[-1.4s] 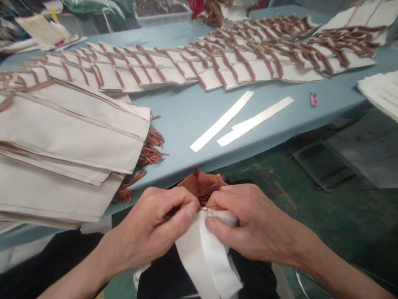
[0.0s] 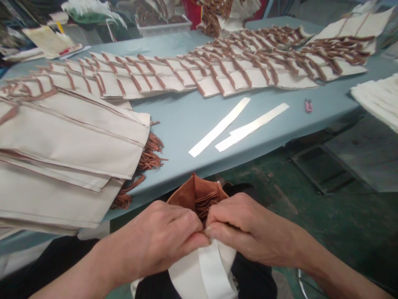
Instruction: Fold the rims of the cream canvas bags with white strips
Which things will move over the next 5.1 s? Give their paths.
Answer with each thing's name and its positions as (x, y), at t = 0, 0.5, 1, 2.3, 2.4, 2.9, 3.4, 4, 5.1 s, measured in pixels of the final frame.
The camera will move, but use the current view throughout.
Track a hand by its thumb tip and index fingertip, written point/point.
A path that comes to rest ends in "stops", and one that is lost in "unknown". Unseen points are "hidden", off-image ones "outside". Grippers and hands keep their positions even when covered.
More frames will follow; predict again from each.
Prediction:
cream canvas bag with brown lining: (198, 237) (195, 239) (193, 227) (199, 232) (199, 231) (233, 227) (223, 232) (213, 235) (208, 240)
white fabric strip: (215, 270) (212, 273) (208, 267) (182, 276) (172, 273) hidden hidden hidden hidden
left hand: (208, 238)/(188, 247) (207, 235)/(191, 244) (206, 277)/(184, 257) (185, 256)/(150, 266) (173, 248)/(141, 262) (207, 230)/(215, 216) (217, 210)/(212, 225) (219, 215)/(205, 231) (209, 214)/(200, 230)
right hand: (207, 224)/(227, 243) (214, 228)/(221, 251) (210, 234)/(213, 254) (223, 203)/(219, 212) (223, 208)/(223, 214) (259, 211)/(275, 227) (240, 217)/(248, 224) (222, 216)/(232, 224) (225, 208)/(224, 219)

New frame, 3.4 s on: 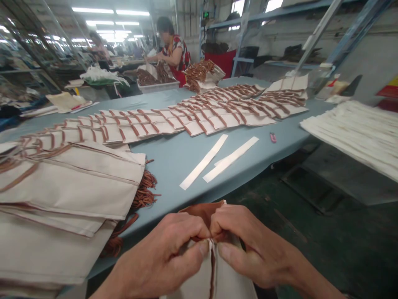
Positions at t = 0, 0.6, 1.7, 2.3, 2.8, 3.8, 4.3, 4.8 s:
cream canvas bag with brown lining: (208, 262) (200, 267) (198, 275) (197, 277) (204, 274) (202, 234) (190, 220) (180, 209)
left hand: (203, 241)/(200, 256) (204, 245)/(194, 264) (199, 247)/(191, 265) (192, 243)/(190, 257) (194, 235)/(183, 253) (188, 222)/(188, 234) unknown
right hand: (222, 245)/(227, 250) (209, 247)/(217, 253) (212, 239)/(211, 251) (210, 239)/(209, 246) (208, 240)/(212, 242) (203, 210)/(201, 209) (189, 186)/(190, 191) (192, 181)/(192, 187)

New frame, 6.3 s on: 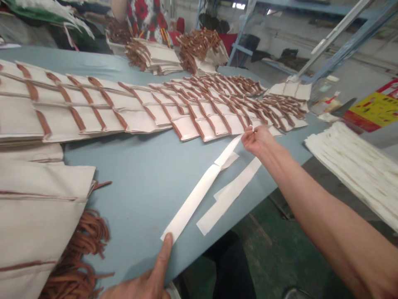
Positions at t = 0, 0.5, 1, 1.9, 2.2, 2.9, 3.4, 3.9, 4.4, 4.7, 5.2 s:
white fabric strip: (228, 152) (254, 129) (259, 263) outside outside outside outside outside outside outside outside
right hand: (254, 116)/(249, 120) (279, 106)/(273, 116) unknown

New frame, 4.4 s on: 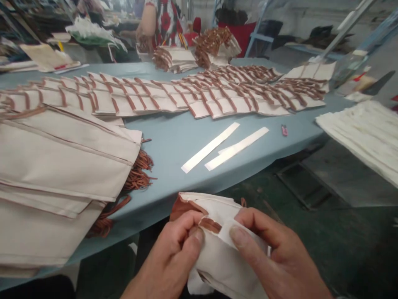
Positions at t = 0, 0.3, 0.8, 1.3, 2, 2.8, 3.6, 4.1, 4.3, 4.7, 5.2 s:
cream canvas bag with brown lining: (211, 245) (199, 257) (202, 252) (201, 250) (196, 252) (192, 246) (194, 244) (192, 241) (189, 256) (185, 272) (185, 271)
white fabric strip: (194, 282) (181, 285) (187, 276) (188, 276) (182, 285) (175, 272) hidden hidden hidden hidden hidden
white fabric strip: (235, 234) (219, 237) (216, 228) (216, 230) (215, 233) (206, 235) (203, 237) (199, 247) (192, 252) (191, 275) (193, 276)
left hand: (209, 226)/(219, 240) (199, 227)/(205, 238) (204, 225)/(204, 239) (202, 226)/(203, 239) (198, 231)/(205, 241) (190, 235)/(194, 247) (192, 231)/(187, 248) (189, 228)/(185, 249) (179, 233)/(178, 249) (177, 236)/(169, 257) (184, 236)/(170, 257)
right hand: (228, 226)/(235, 252) (218, 230)/(218, 242) (213, 223)/(214, 236) (212, 222)/(211, 234) (207, 225)/(212, 233) (197, 228)/(201, 240) (197, 236)/(197, 241) (199, 250)/(195, 248) (206, 237)/(201, 237) (182, 236)/(179, 242) (189, 226)/(189, 239)

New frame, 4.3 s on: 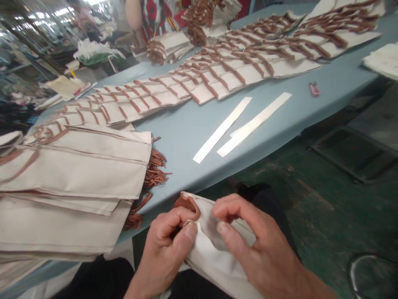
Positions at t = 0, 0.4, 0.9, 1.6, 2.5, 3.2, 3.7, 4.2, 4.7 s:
cream canvas bag with brown lining: (208, 243) (203, 259) (205, 257) (218, 256) (206, 254) (208, 271) (205, 261) (208, 256) (217, 253)
white fabric strip: (210, 239) (210, 261) (214, 262) (215, 251) (211, 263) (215, 264) (221, 279) (223, 273) (232, 285)
left hand: (195, 222)/(197, 237) (192, 225)/(189, 245) (200, 225)/(190, 244) (206, 220)/(207, 232) (194, 242)/(207, 240) (196, 238)/(207, 234) (198, 252)/(206, 257) (211, 258)/(201, 257) (227, 262)/(203, 277)
right hand: (223, 224)/(216, 225) (195, 226)/(194, 231) (203, 215)/(206, 227) (218, 211)/(219, 219) (219, 240)/(220, 244) (204, 232)/(214, 241) (233, 247)/(230, 261) (228, 236)/(229, 254) (231, 253)/(243, 274)

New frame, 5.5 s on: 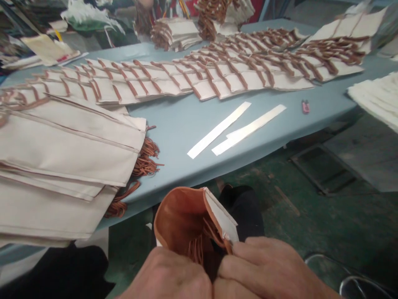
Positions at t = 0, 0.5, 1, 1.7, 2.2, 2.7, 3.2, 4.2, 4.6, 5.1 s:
cream canvas bag with brown lining: (196, 237) (198, 249) (231, 260) (237, 254) (235, 248) (225, 244) (222, 250) (212, 237) (209, 225) (206, 223)
left hand: outside (184, 268)/(152, 283) (216, 230)/(216, 234) (216, 215)/(216, 235) (217, 207)/(213, 229) (208, 208)/(199, 231) (210, 210)/(193, 233) (206, 217)/(198, 235) (204, 212)/(204, 223) (204, 214)/(207, 227)

